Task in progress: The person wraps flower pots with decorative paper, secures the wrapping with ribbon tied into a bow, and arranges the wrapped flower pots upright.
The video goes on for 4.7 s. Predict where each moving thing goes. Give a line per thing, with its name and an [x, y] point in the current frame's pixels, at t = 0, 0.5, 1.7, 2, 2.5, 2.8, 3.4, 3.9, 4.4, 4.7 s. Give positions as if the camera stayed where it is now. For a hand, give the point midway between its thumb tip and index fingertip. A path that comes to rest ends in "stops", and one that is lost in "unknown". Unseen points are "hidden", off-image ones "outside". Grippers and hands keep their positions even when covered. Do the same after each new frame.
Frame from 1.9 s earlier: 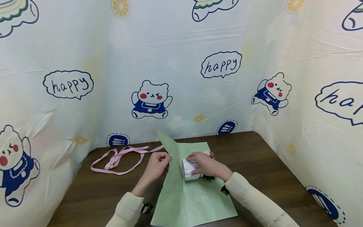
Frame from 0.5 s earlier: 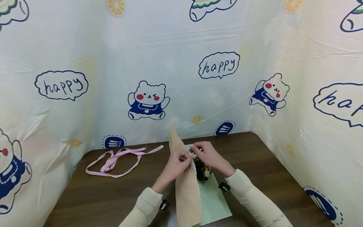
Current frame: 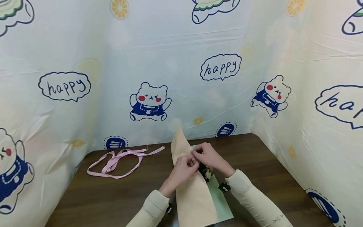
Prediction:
green and peach wrapping paper: [194, 186] [195, 184] [196, 184] [196, 185] [194, 179] [194, 180] [194, 181] [194, 181] [195, 179] [195, 175]
white pot with flowers: [205, 172] [205, 172] [204, 167] [204, 160] [205, 169] [205, 169] [205, 169] [205, 168] [205, 168] [203, 164]
left hand: [192, 165] [183, 165] [185, 169] [185, 169] [185, 170] [185, 170] [185, 169] [185, 168] stops
right hand: [188, 156] [191, 157] [198, 167] [192, 176] [181, 199] [182, 205] [183, 210] [181, 205] [181, 200] [182, 195]

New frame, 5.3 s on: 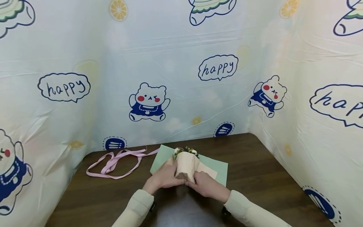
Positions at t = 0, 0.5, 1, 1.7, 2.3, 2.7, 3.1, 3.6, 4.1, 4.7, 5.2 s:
green and peach wrapping paper: [187, 167] [188, 167] [188, 167] [188, 166] [185, 167] [184, 167] [182, 169] stops
white pot with flowers: [186, 152] [183, 152] [179, 154] [177, 154] [176, 154] [175, 154] [176, 153] [176, 152] [178, 150] stops
left hand: [178, 169] [177, 171] [176, 172] [176, 172] [176, 171] [175, 171] [164, 166] [158, 170] [149, 169] [146, 169] [147, 167]
right hand: [184, 185] [189, 181] [191, 178] [191, 177] [183, 166] [180, 168] stops

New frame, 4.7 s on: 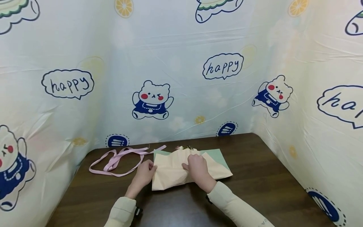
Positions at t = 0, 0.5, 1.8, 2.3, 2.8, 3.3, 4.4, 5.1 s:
left hand: [149, 168] [149, 165] [158, 167] [164, 178] [161, 177] [165, 172] [169, 165] [172, 167]

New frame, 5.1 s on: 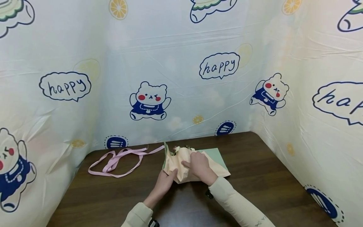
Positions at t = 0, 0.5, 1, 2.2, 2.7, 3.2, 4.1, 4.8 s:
left hand: [171, 167] [168, 168] [163, 166] [163, 164] [162, 165] [166, 171] [163, 162] [163, 161]

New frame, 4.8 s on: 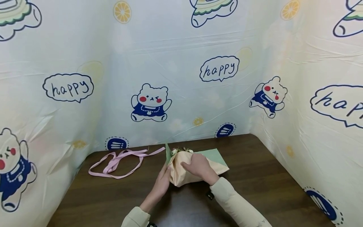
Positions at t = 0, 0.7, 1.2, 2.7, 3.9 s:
white pot with flowers: [180, 151] [185, 151] [186, 151] [190, 153] hidden
left hand: [164, 161] [168, 160] [169, 160] [180, 160] [181, 165]
right hand: [182, 166] [180, 167] [184, 169] [184, 173] [185, 173]

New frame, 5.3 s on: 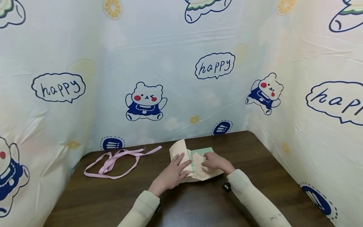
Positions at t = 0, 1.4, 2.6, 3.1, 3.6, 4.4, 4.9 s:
right hand: [198, 162] [210, 164] [209, 163] [210, 163] [210, 165] [210, 162] [208, 164]

